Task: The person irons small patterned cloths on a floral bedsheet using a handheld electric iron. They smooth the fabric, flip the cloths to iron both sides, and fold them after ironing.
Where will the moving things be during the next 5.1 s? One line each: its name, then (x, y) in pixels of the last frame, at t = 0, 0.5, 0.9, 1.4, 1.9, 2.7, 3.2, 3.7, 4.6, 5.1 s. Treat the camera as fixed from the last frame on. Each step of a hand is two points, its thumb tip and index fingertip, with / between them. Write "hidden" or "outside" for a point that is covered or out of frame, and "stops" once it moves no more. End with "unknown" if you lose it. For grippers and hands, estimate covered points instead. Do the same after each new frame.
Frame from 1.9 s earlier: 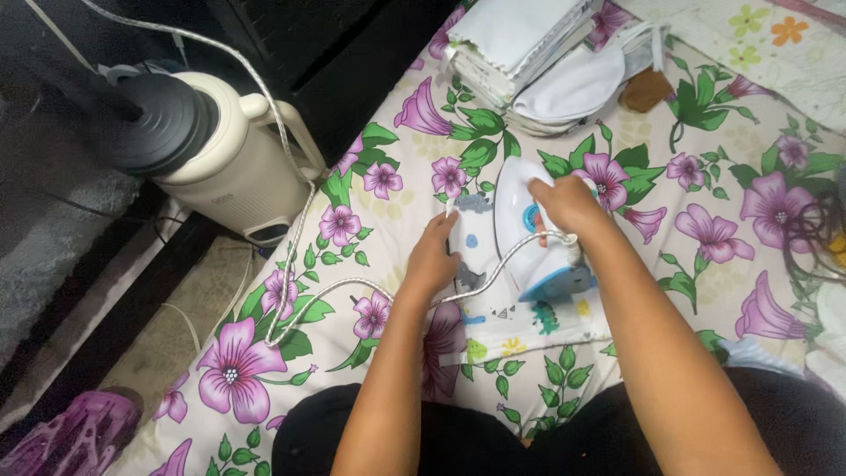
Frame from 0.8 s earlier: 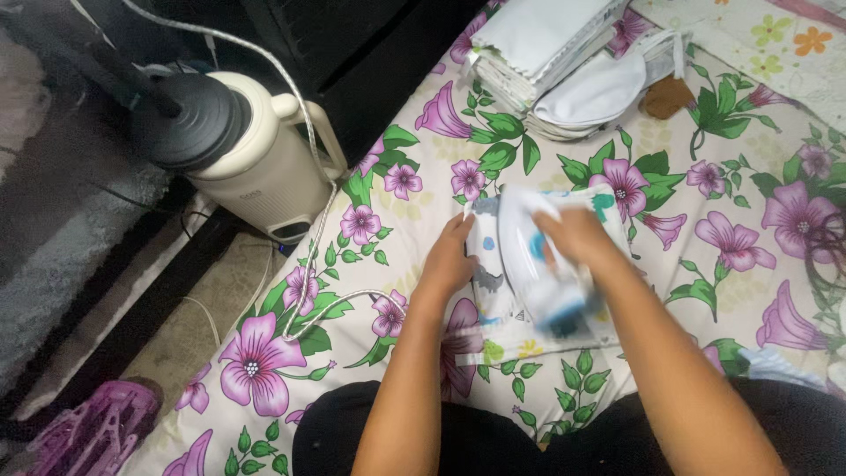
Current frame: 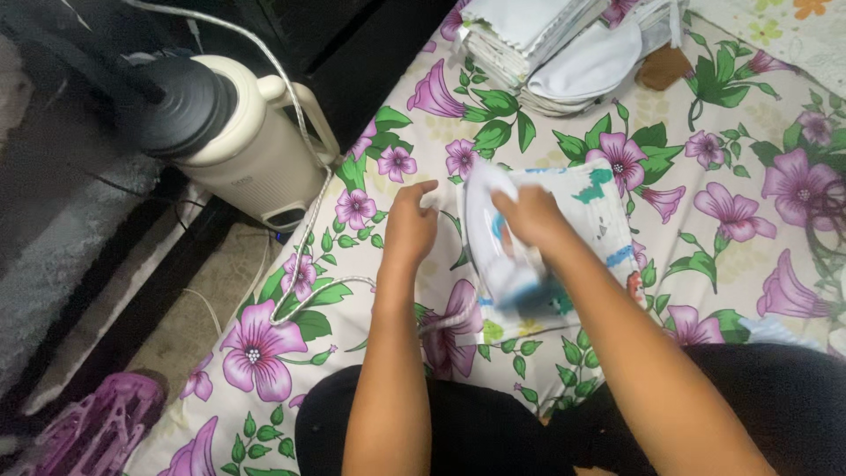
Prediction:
white and blue electric iron: (505, 241) (513, 277) (514, 304) (558, 305) (575, 285) (557, 226) (575, 202) (597, 231) (620, 235) (608, 205)
left hand: (431, 210)/(432, 184) (436, 209)/(431, 190) (437, 211)/(433, 195) (475, 244)/(477, 219) (477, 250)/(473, 220) (473, 247)/(466, 225) (474, 243)/(462, 223) stops
right hand: (494, 196)/(513, 216) (507, 250)/(517, 269) (504, 279)/(517, 298) (556, 271)/(571, 291) (584, 250)/(592, 277) (557, 180)/(564, 193) (580, 157)/(581, 178) (606, 191)/(612, 217) (628, 196)/(630, 218) (611, 158)/(613, 180)

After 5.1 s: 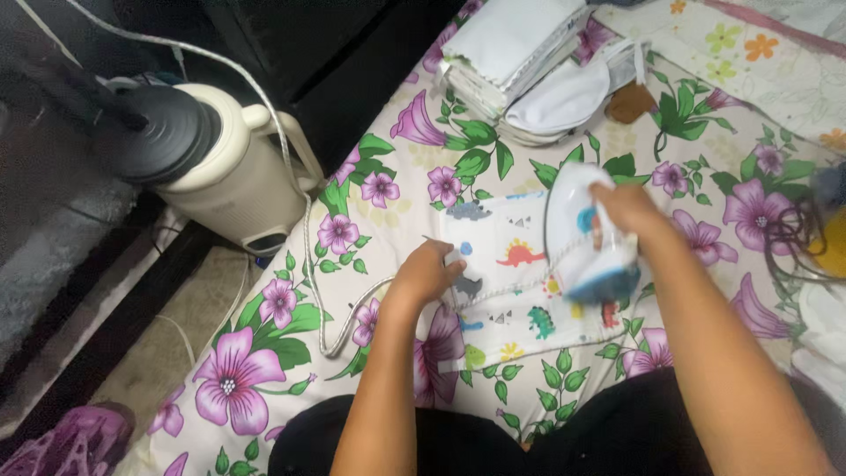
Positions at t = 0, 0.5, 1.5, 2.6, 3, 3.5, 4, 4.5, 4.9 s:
white and blue electric iron: (590, 233) (535, 235) (584, 238) (514, 268) (532, 342) (490, 344) (464, 345) (486, 331) (540, 330)
dinosaur-print cloth with white back: (531, 276) (531, 276) (542, 274) (481, 245) stops
left hand: (462, 264)/(448, 248) (456, 258)/(445, 240) (465, 255)/(462, 238) (428, 287)/(427, 275) (415, 286)/(429, 279) (398, 276)/(395, 263) (402, 274)/(394, 260) (426, 271)/(421, 261) (465, 249)/(456, 227)
right hand: (591, 188)/(593, 208) (524, 195)/(534, 218) (588, 199)/(590, 223) (510, 238)/(520, 250) (528, 323)/(534, 331) (483, 326)/(494, 337) (453, 328)/(464, 334) (480, 309)/(489, 315) (541, 307)/(545, 319)

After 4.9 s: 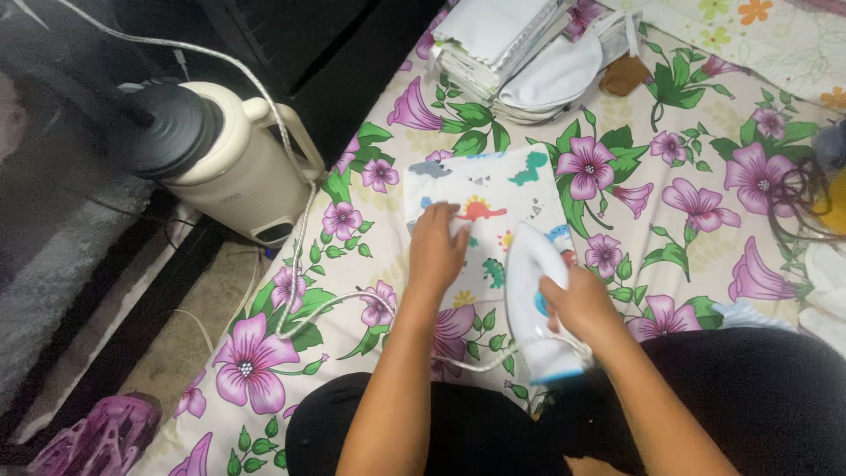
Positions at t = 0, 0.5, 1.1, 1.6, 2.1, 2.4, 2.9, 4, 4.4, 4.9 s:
white and blue electric iron: (543, 305) (573, 287) (569, 286) (565, 228) (567, 210) (577, 246) (545, 207) (451, 236) (460, 270) (463, 282)
left hand: (465, 231)/(456, 209) (485, 250)/(463, 211) (481, 243)/(455, 208) (475, 246)/(445, 219) (464, 246)/(433, 222) (457, 241)/(428, 219) (440, 238)/(421, 237) (403, 248)/(386, 227) (387, 242)/(386, 225) (386, 219)/(384, 215)
right hand: (542, 282)/(547, 295) (573, 263)/(582, 284) (568, 260)/(575, 274) (560, 196)/(568, 208) (563, 174)/(572, 189) (575, 216)/(583, 231) (540, 174)/(546, 188) (436, 202)/(455, 218) (452, 247)/(469, 246) (451, 262)/(475, 266)

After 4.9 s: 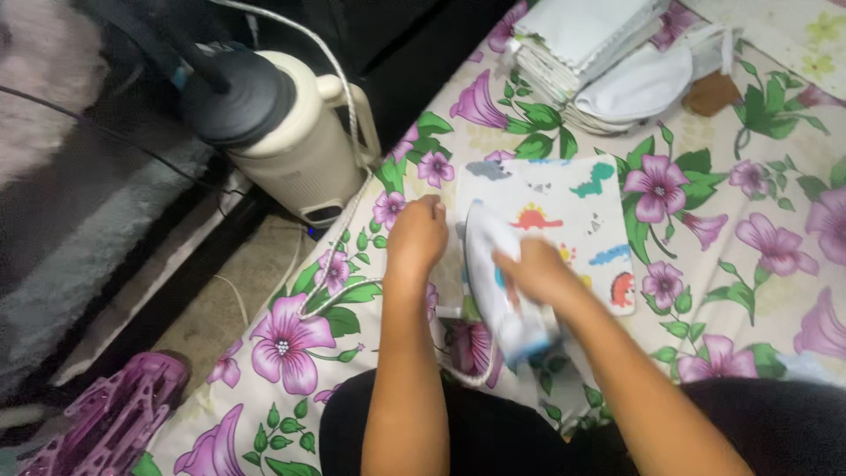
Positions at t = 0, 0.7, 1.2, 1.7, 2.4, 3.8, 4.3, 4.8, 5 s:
white and blue electric iron: (504, 280) (542, 325) (600, 319) (626, 213) (519, 211) (642, 317) (618, 202) (578, 316) (515, 270)
left hand: (439, 205)/(435, 200) (474, 216)/(469, 214) (480, 239)/(467, 241) (476, 241)/(465, 251) (453, 246)/(445, 258) (462, 248)/(460, 215) (473, 240)/(459, 223) (452, 243)/(440, 268) (425, 220)/(414, 232)
right hand: (495, 258)/(519, 266) (538, 297)/(544, 305) (604, 294)/(607, 308) (628, 173)/(630, 181) (506, 176)/(513, 189) (651, 290)/(651, 304) (619, 165)/(623, 181) (574, 296)/(580, 302) (507, 245)/(523, 263)

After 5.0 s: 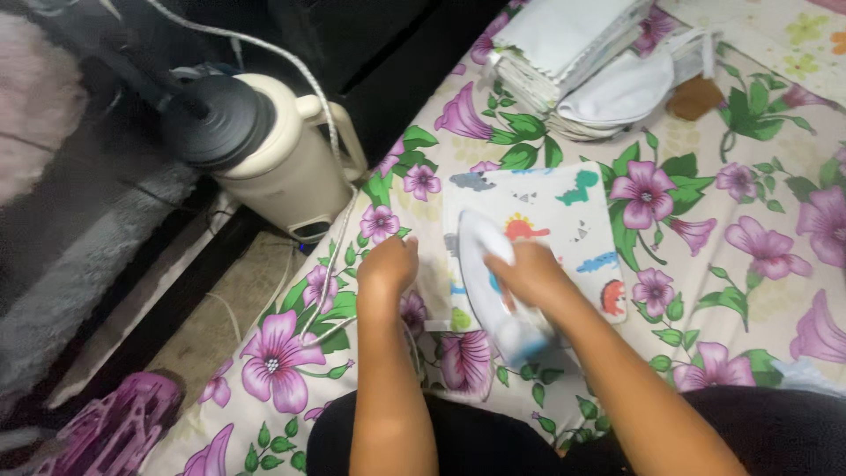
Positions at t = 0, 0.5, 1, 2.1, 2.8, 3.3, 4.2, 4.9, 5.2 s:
white and blue electric iron: (500, 286) (494, 292) (499, 224) (614, 275) (632, 310) (616, 237) (676, 242) (745, 211) (744, 248)
dinosaur-print cloth with white back: (529, 245) (529, 245) (529, 245) (529, 245) (529, 245) (529, 245) (532, 250) (520, 252) (489, 223)
left hand: (410, 240)/(401, 251) (409, 231)/(404, 238) (451, 268)/(455, 255) (465, 265)/(452, 250) (462, 263)/(449, 249) (461, 262)/(448, 249) (490, 245)/(482, 241) (464, 235)/(452, 203) (460, 167)/(459, 139)
right hand: (491, 262)/(508, 278) (482, 271)/(498, 284) (488, 190)/(504, 211) (616, 246)/(627, 271) (636, 287)/(643, 305) (612, 200)/(628, 217) (697, 270)/(691, 257) (705, 259)/(740, 233) (717, 295)/(739, 270)

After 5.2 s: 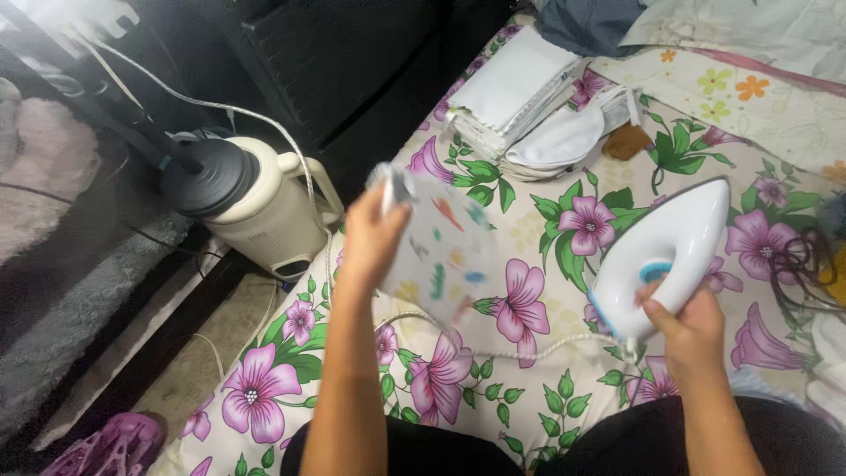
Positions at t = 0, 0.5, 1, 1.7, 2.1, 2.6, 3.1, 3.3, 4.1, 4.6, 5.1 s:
white and blue electric iron: (660, 262) (736, 306) (566, 317) (462, 285) (469, 284) (472, 322) (464, 300) (477, 362) (460, 306) (494, 333) (509, 352)
dinosaur-print cloth with white back: (434, 247) (492, 265) (485, 277) stops
left hand: (410, 204)/(409, 182) (585, 283)/(578, 260) (411, 373)/(409, 365) (405, 306)/(397, 314) (414, 298)/(408, 294) (409, 296)/(403, 291) stops
right hand: (644, 305)/(659, 282) (742, 363)/(754, 337) (572, 325)/(571, 318) (447, 250)/(470, 267) (456, 258)/(478, 271) (463, 300)/(477, 316) (450, 270)/(473, 297) (470, 339)/(483, 352) (453, 279)/(469, 303) (488, 307)/(507, 331) (504, 330)/(520, 353)

